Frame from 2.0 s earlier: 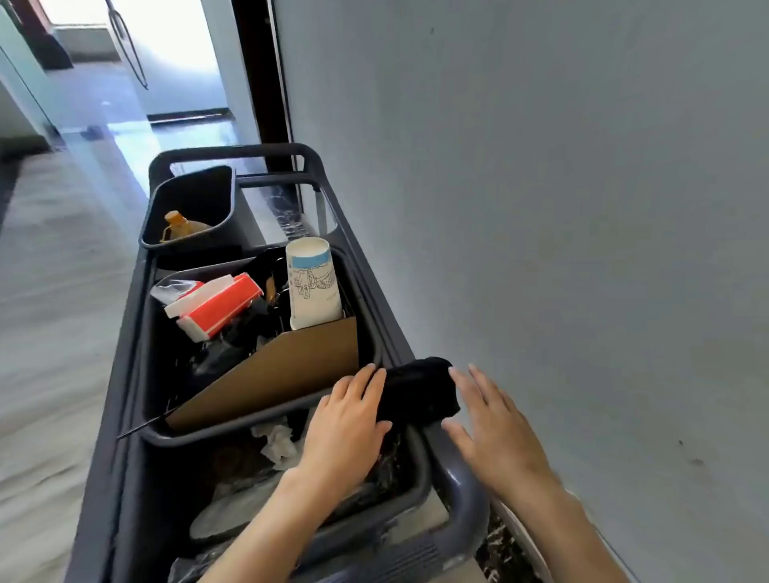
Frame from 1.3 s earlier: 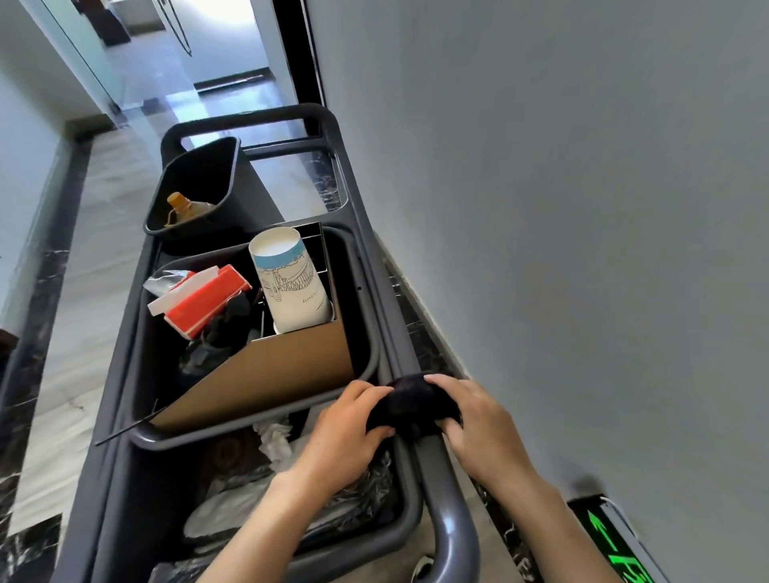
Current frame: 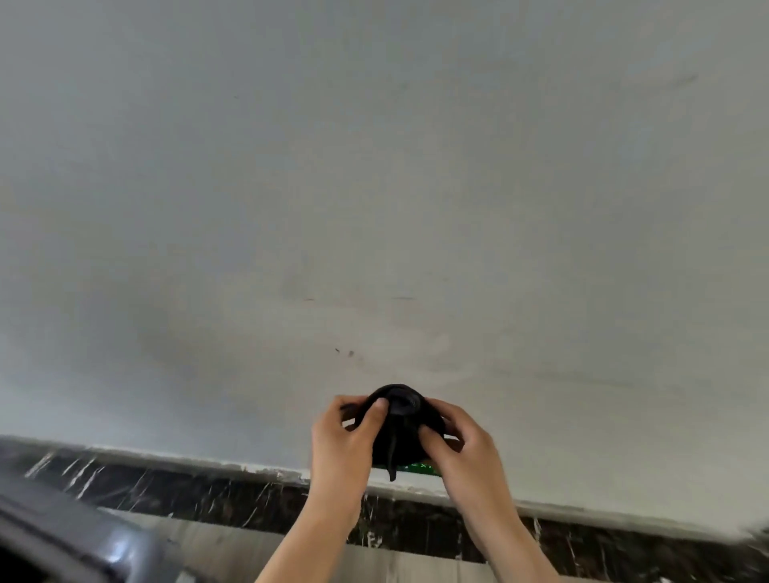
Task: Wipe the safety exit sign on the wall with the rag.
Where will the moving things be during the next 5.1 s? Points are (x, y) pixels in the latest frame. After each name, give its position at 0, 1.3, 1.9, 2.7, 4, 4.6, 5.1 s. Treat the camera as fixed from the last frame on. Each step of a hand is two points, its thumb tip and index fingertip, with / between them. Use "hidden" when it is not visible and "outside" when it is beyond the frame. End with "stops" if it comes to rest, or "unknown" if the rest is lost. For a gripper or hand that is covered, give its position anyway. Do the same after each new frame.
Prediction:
black cloth rag: (396, 424) (418, 458) (415, 466) (368, 440) (377, 447) (405, 448) (425, 451)
left hand: (376, 400)/(377, 401) (386, 454)/(412, 457) (380, 415)/(382, 399) (390, 387)/(394, 366) (386, 381)/(393, 366) stops
right hand: (420, 425)/(417, 402) (411, 459)/(414, 452) (408, 466)/(413, 457) (365, 455)/(367, 434) (379, 461)/(381, 443) (406, 463)/(410, 446) (422, 459)/(431, 446)

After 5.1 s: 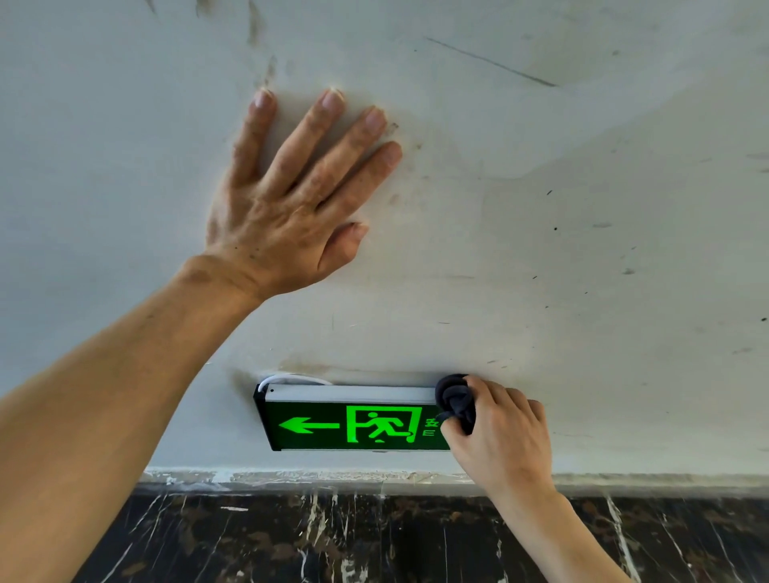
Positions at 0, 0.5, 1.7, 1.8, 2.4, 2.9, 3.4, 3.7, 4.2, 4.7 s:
black cloth rag: (455, 402) (487, 413) (520, 425) (515, 434) (498, 460) (477, 481) (436, 471) (389, 471) (358, 473) (307, 472)
right hand: (452, 419)/(467, 389) (478, 417)/(490, 416) (514, 435)/(522, 396) (509, 442)/(514, 403) (495, 461)/(494, 431) (484, 473)/(491, 453) (445, 461)/(447, 449) (400, 461)/(404, 451) (369, 462)/(375, 450) (312, 468)/(317, 450)

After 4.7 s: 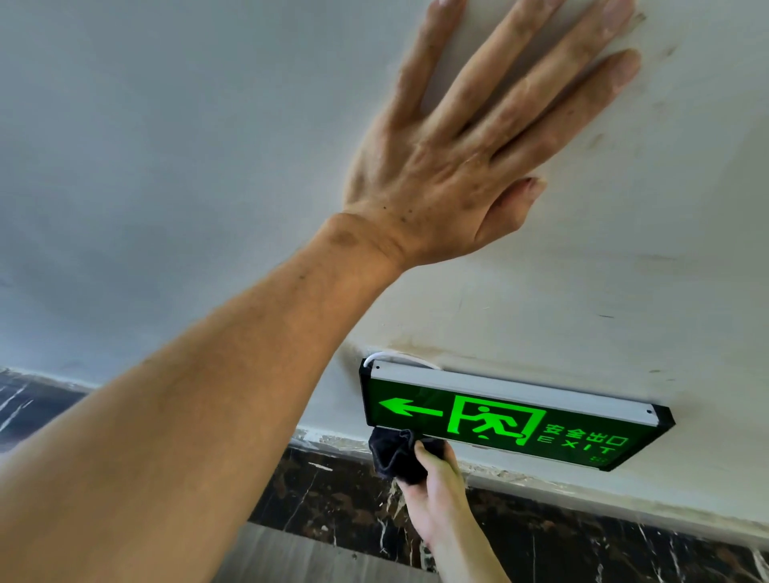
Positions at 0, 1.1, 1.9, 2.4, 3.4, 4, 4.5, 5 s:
black cloth rag: (401, 454) (441, 502) (647, 466) (586, 446) (430, 418) (357, 417) (609, 481) (581, 457)
left hand: (520, 154)/(581, 48) (523, 147)/(589, 32) stops
right hand: (407, 451)/(411, 432) (452, 500)/(454, 484) (629, 447)/(688, 457) (561, 429)/(619, 433) (409, 414)/(438, 405) (343, 413)/(364, 392) (590, 470)/(645, 471) (555, 446)/(606, 443)

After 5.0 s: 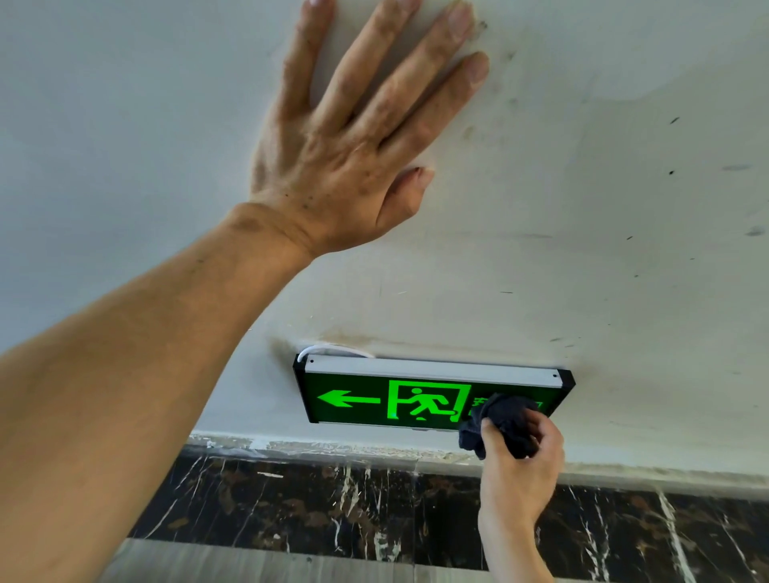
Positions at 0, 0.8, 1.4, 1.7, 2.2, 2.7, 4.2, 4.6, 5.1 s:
black cloth rag: (502, 424) (339, 421) (439, 471) (539, 457) (513, 444) (504, 445) (444, 448) (361, 440) (303, 455)
left hand: (416, 140)/(454, 37) (418, 141)/(450, 46) (417, 140)/(449, 41) (417, 140)/(447, 39) (420, 144)/(452, 44) (417, 140)/(447, 43) (418, 140)/(443, 52) (418, 138)/(444, 47) (417, 143)/(449, 52)
right hand: (481, 418)/(521, 408) (328, 418)/(347, 401) (426, 467)/(456, 458) (526, 446)/(561, 447) (500, 432)/(528, 428) (491, 445)/(510, 425) (441, 437)/(455, 425) (360, 429)/(373, 413) (303, 448)/(311, 431)

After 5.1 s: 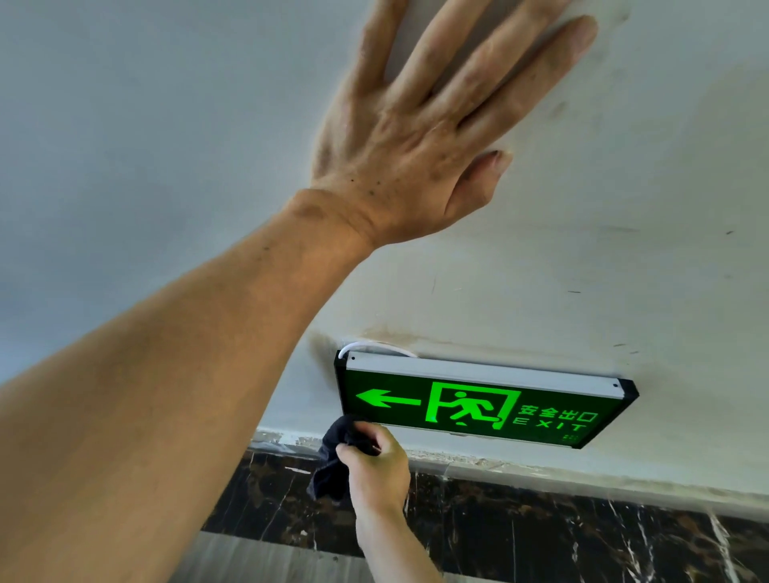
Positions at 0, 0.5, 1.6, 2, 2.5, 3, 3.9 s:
black cloth rag: (340, 454) (423, 504) (393, 480) (336, 458) (286, 397) (323, 381) (331, 415)
left hand: (489, 127)/(537, 22) (493, 172)/(553, 29) (365, 481)/(387, 457) (314, 469)/(336, 440) (271, 402)/(265, 381) (337, 386)/(304, 354) (333, 429)/(338, 408)
right hand: (340, 447)/(348, 430) (423, 492)/(436, 470) (466, 414)/(480, 342) (476, 245)/(494, 152) (464, 235)/(491, 152) (461, 237)/(486, 151) (461, 235)/(484, 150)

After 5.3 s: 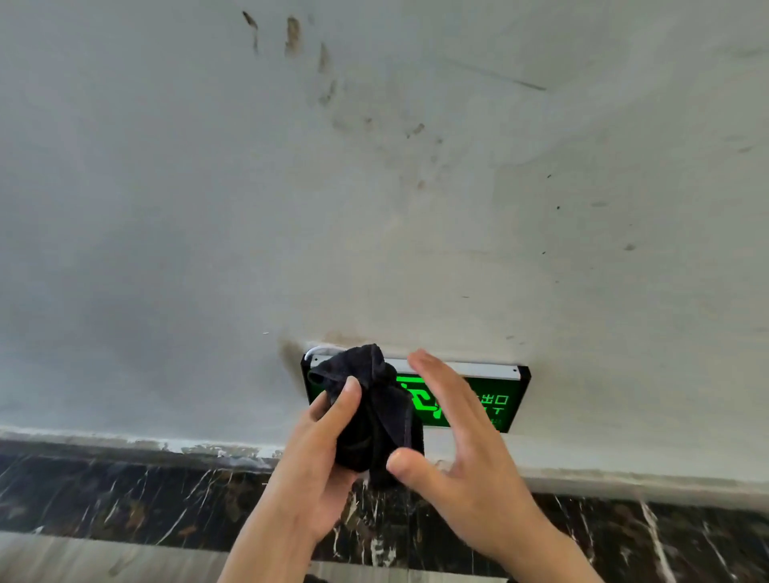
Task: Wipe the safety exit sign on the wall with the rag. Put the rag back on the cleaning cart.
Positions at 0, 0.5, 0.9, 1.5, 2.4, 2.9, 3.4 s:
black cloth rag: (371, 412) (381, 447) (376, 425) (401, 297) hidden hidden hidden
left hand: (356, 381)/(376, 376) (331, 383)/(365, 378) (355, 381)/(370, 372) (304, 254)/(336, 265) unknown
right hand: (381, 454)/(401, 355) (423, 467)/(415, 431) (362, 508)/(379, 424) (484, 336)/(467, 262) unknown

